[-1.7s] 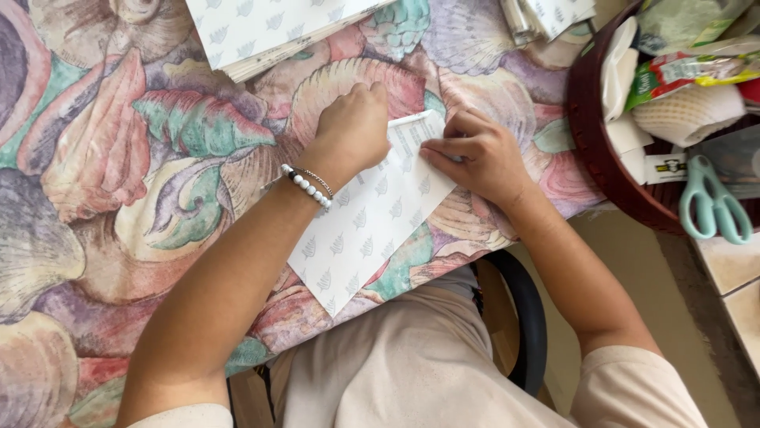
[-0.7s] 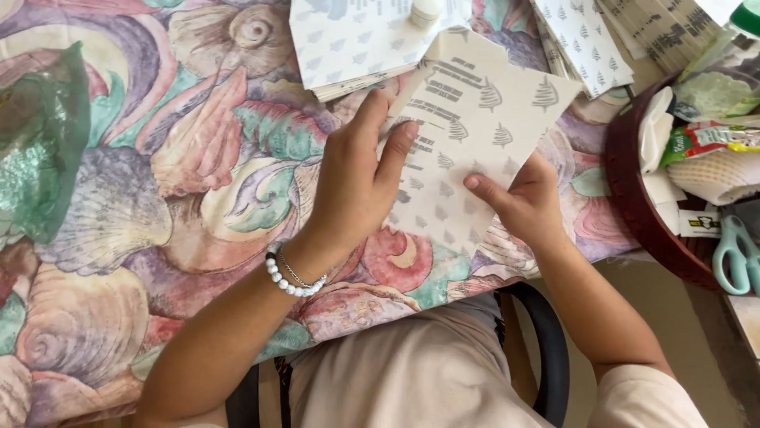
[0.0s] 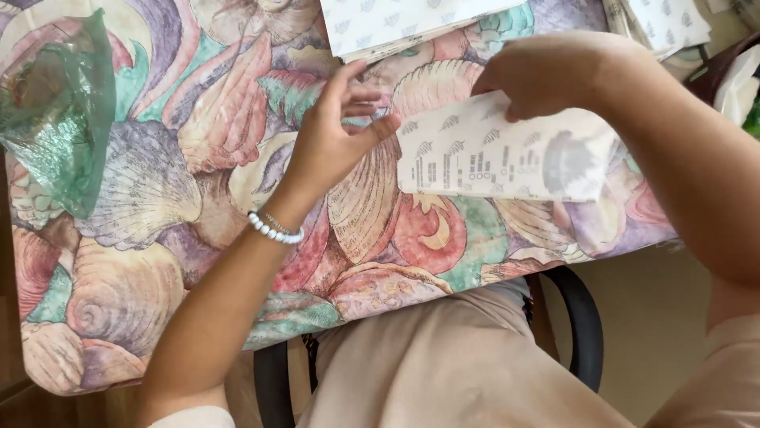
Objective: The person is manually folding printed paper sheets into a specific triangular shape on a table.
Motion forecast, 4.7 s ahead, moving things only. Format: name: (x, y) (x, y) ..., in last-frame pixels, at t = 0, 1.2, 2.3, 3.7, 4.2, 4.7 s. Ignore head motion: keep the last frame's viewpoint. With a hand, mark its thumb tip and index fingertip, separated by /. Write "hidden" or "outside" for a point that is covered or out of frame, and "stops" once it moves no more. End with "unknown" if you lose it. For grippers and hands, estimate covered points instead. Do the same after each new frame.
white leaf-printed paper sheet: (505, 155) (514, 140) (492, 143) (488, 155) (486, 156) (495, 154)
left hand: (397, 121)/(366, 64) (404, 182)/(410, 172) (399, 187)/(403, 182) (405, 188)/(407, 179) (403, 185)/(409, 190) (403, 186)/(409, 188)
right hand: (514, 109)/(477, 95) (462, 211)/(446, 193) (451, 182)/(449, 183) (508, 184)/(506, 180) (552, 182)/(541, 182) (544, 179)/(543, 180)

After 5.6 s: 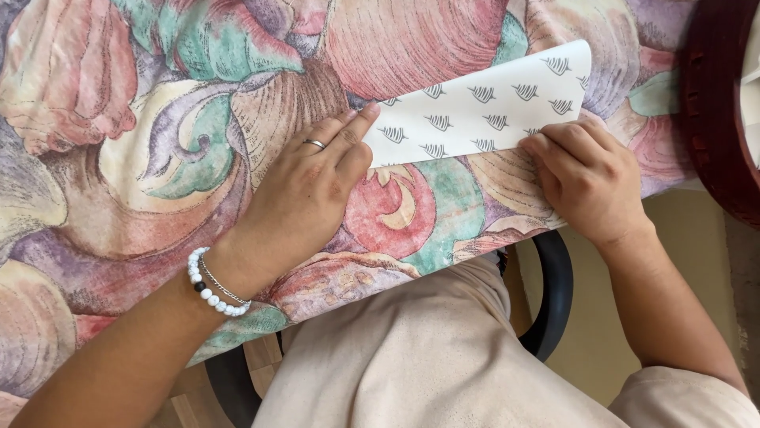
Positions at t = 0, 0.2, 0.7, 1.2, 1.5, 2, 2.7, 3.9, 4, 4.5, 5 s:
white leaf-printed paper sheet: (475, 113) (474, 114) (483, 101) (485, 100) (488, 104) (483, 104) (467, 106) (482, 108) (488, 101) (462, 111) (463, 113)
left hand: (341, 166)/(357, 167) (331, 168)/(354, 169) (355, 162)/(372, 152) (351, 173)/(381, 133) (356, 170)/(382, 133) (354, 165)/(378, 155) (346, 164)/(367, 153) (342, 171)/(367, 150) (355, 171)/(367, 156) (332, 167)/(402, 134) (357, 175)/(420, 154)
right hand: (536, 136)/(531, 143) (497, 150)/(487, 129) (396, 161)/(392, 136) (395, 159)/(391, 130) (393, 163)/(388, 129) (397, 160)/(390, 149) (422, 158)/(417, 148) (446, 166)/(437, 107) (407, 169)/(398, 102) (541, 54)/(570, 67) (520, 147)/(497, 145)

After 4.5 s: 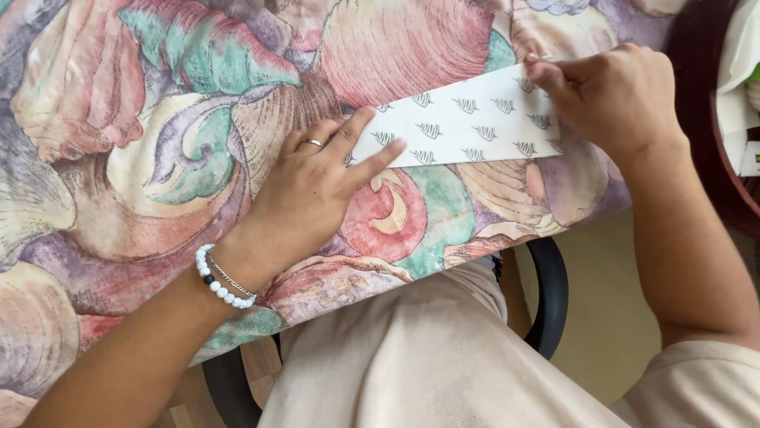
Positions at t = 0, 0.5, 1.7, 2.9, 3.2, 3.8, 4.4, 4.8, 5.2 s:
white leaf-printed paper sheet: (457, 121) (475, 132) (488, 116) (472, 121) (471, 109) (472, 120) (464, 127) (427, 154) (427, 158)
left hand: (334, 174)/(399, 143) (357, 182)/(417, 162) (382, 156)/(422, 133) (369, 163)/(426, 133) (371, 166)/(430, 130) (365, 171)/(444, 146) (376, 172)/(443, 126) (329, 166)/(352, 103) (342, 165)/(350, 114)
right hand: (532, 68)/(562, 80) (513, 155)/(491, 153) (541, 155)/(541, 153) (517, 168)/(508, 154) (441, 145)/(437, 97) (516, 104)/(546, 64) (453, 130)/(451, 89) (517, 91)/(519, 73) (490, 96)/(492, 67)

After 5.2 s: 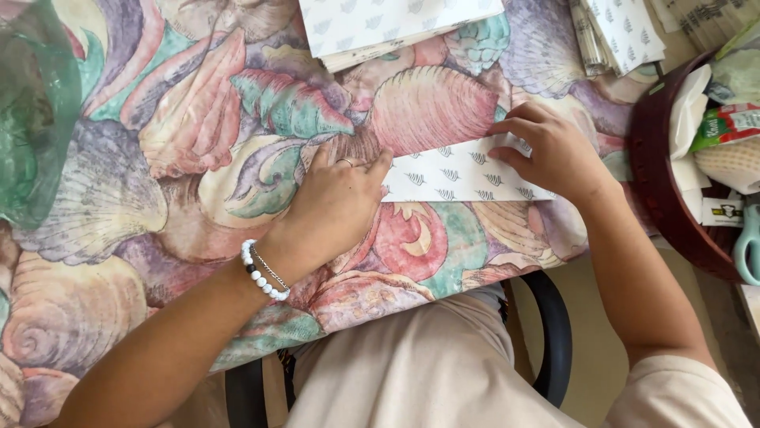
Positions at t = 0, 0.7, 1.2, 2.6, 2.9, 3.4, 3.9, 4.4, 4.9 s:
white leaf-printed paper sheet: (457, 174) (461, 172) (611, 10) outside stops
thin bunch of white printed paper sheets: (392, 19) (392, 19) (392, 19) (392, 19) (392, 19) (392, 19) (392, 19) (392, 19) outside
left hand: (379, 193)/(388, 155) (369, 153)/(380, 135) (355, 148)/(355, 117) (359, 145)/(356, 110) (357, 146)/(354, 111) (357, 148)/(353, 114) (354, 143)/(353, 109) (333, 4)/outside (359, 42)/(331, 13)
right hand: (494, 150)/(495, 129) (503, 136)/(500, 124) outside unknown

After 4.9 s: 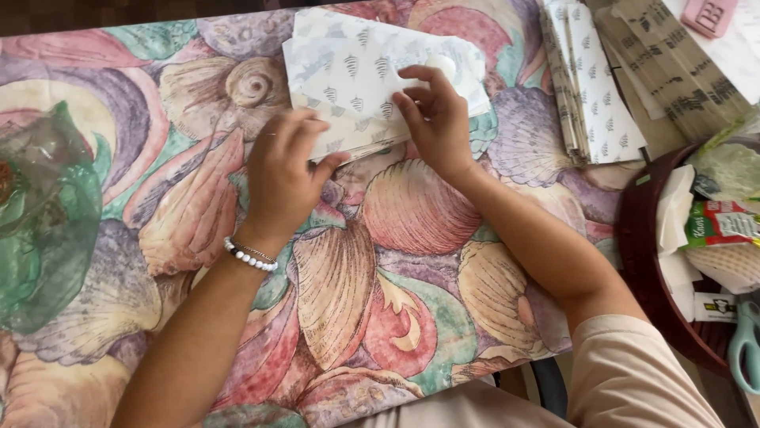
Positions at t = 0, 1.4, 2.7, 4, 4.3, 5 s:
thin bunch of white printed paper sheets: (374, 86) (376, 71) (345, 66) (330, 205) (353, 190) (340, 185)
left hand: (348, 156)/(323, 128) (340, 128)/(346, 137) (298, 63)/(297, 43) (283, 200)/(275, 181) (279, 216)/(272, 202) (263, 214)/(241, 192)
right hand: (396, 97)/(395, 88) (379, 135)/(379, 115) (441, 60)/(464, 5) (425, 280)/(394, 176) (437, 196)/(455, 157) (433, 205)/(459, 155)

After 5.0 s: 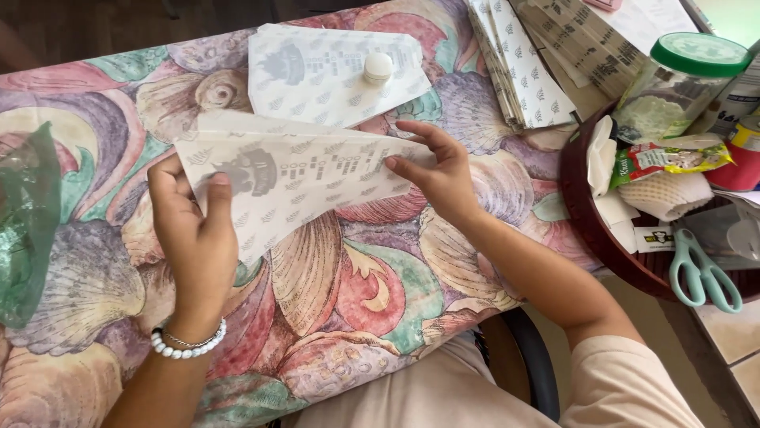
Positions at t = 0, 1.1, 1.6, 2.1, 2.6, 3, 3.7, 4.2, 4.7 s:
thin bunch of white printed paper sheets: (303, 172) (315, 157) (324, 155) (328, 151) (337, 144) (339, 143) (342, 151) (336, 145) (333, 145)
left hand: (219, 176)/(199, 159) (229, 155)/(238, 166) (231, 154)/(240, 150) (256, 157)/(253, 142) (243, 157)/(249, 156) (255, 159)/(259, 163) (248, 169)/(251, 179) (242, 169)/(244, 167) (249, 168)/(243, 163)
right hand: (377, 168)/(393, 123) (391, 163)/(403, 131) (384, 170)/(404, 125) (388, 163)/(404, 140) (392, 163)/(403, 142) (391, 156)/(403, 139) (407, 157)/(414, 119) (399, 165)/(403, 147) (398, 166)/(411, 146)

